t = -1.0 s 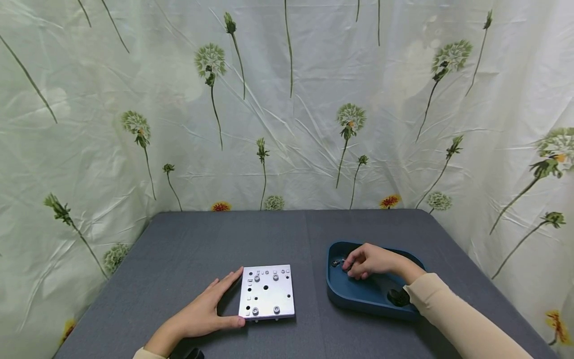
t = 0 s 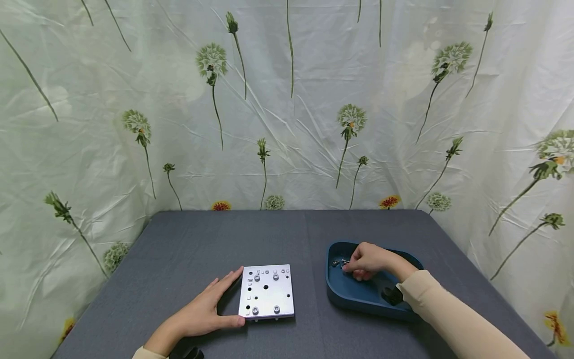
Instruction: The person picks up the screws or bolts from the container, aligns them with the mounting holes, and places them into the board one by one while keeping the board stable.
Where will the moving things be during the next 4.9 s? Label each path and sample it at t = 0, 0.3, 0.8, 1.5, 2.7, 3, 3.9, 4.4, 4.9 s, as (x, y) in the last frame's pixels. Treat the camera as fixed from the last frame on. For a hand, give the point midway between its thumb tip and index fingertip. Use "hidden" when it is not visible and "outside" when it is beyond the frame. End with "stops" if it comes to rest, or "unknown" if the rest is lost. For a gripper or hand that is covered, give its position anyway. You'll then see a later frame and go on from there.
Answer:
small silver screw: hidden hidden hidden (350, 270) (349, 269) (347, 267) (341, 255) (328, 252) (318, 249)
right hand: (347, 275) (342, 272) (345, 276) (352, 276) (351, 274) (350, 272) (343, 260) (329, 258) (320, 254)

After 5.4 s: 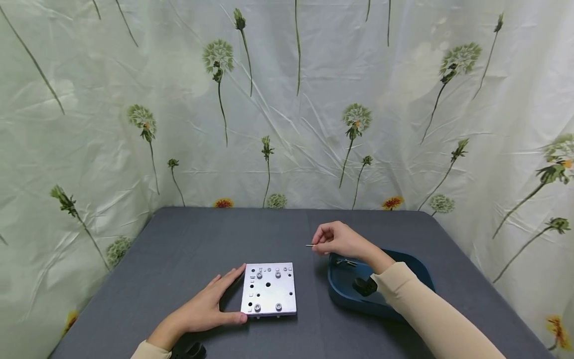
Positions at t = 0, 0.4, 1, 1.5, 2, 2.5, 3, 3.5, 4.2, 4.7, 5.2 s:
small silver screw: (310, 245) (302, 246) (296, 246) (287, 249) (276, 253) (265, 259) (257, 265) (254, 270) stops
right hand: (311, 250) (304, 250) (297, 250) (288, 253) (277, 257) (264, 261) (255, 265) (252, 270) (248, 272) stops

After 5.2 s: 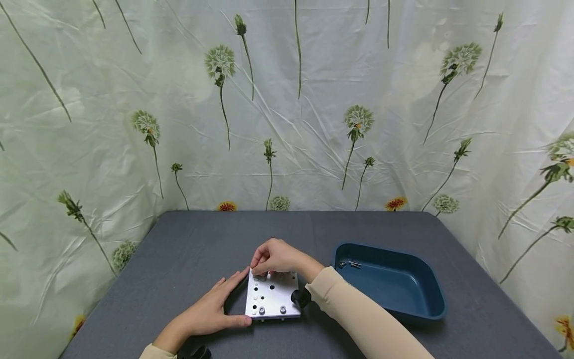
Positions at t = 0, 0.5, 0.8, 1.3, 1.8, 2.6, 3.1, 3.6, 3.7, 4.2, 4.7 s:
right hand: (250, 274) (250, 274) (253, 274) (258, 271) (273, 264) (298, 255) (309, 251) (321, 248) (324, 247) (337, 250) (347, 259)

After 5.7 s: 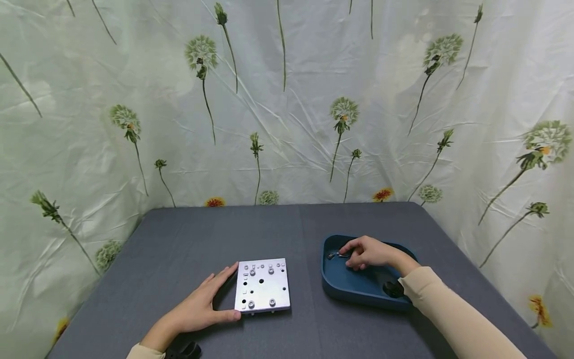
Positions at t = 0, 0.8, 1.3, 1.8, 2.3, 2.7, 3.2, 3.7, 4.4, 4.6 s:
small silver screw: hidden hidden hidden hidden hidden (346, 264) (344, 265) (343, 265) (339, 250) (336, 248)
right hand: (341, 261) (344, 268) (345, 269) (346, 270) (346, 268) (346, 265) (345, 269) (344, 268) (338, 252) (337, 249)

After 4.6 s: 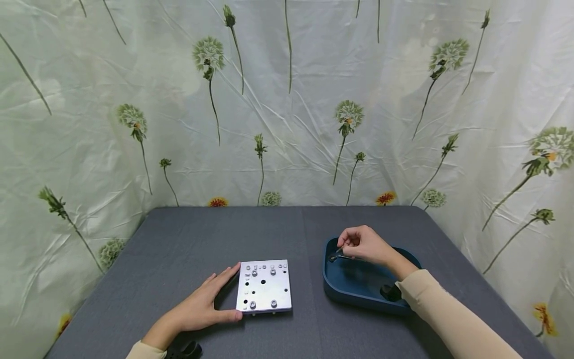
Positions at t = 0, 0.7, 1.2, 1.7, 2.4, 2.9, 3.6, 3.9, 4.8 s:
small silver screw: (339, 250) (326, 243) (318, 245) (310, 249) (294, 256) (285, 262) (284, 270) stops
right hand: (340, 251) (326, 244) (317, 245) (309, 248) (294, 256) (283, 262) (282, 272) (282, 274) (284, 270)

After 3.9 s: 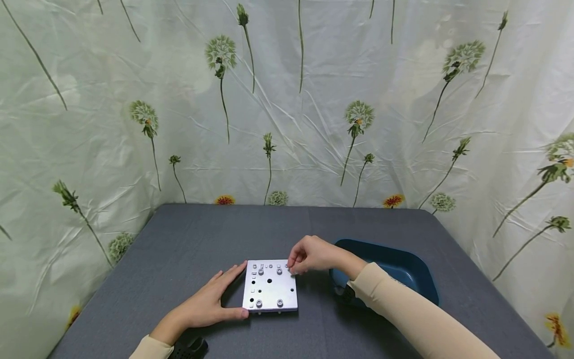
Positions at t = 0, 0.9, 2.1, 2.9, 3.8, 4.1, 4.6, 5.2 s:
right hand: (289, 274) (291, 270) (309, 257) (320, 254) (342, 249) (348, 253) (348, 259) (347, 264)

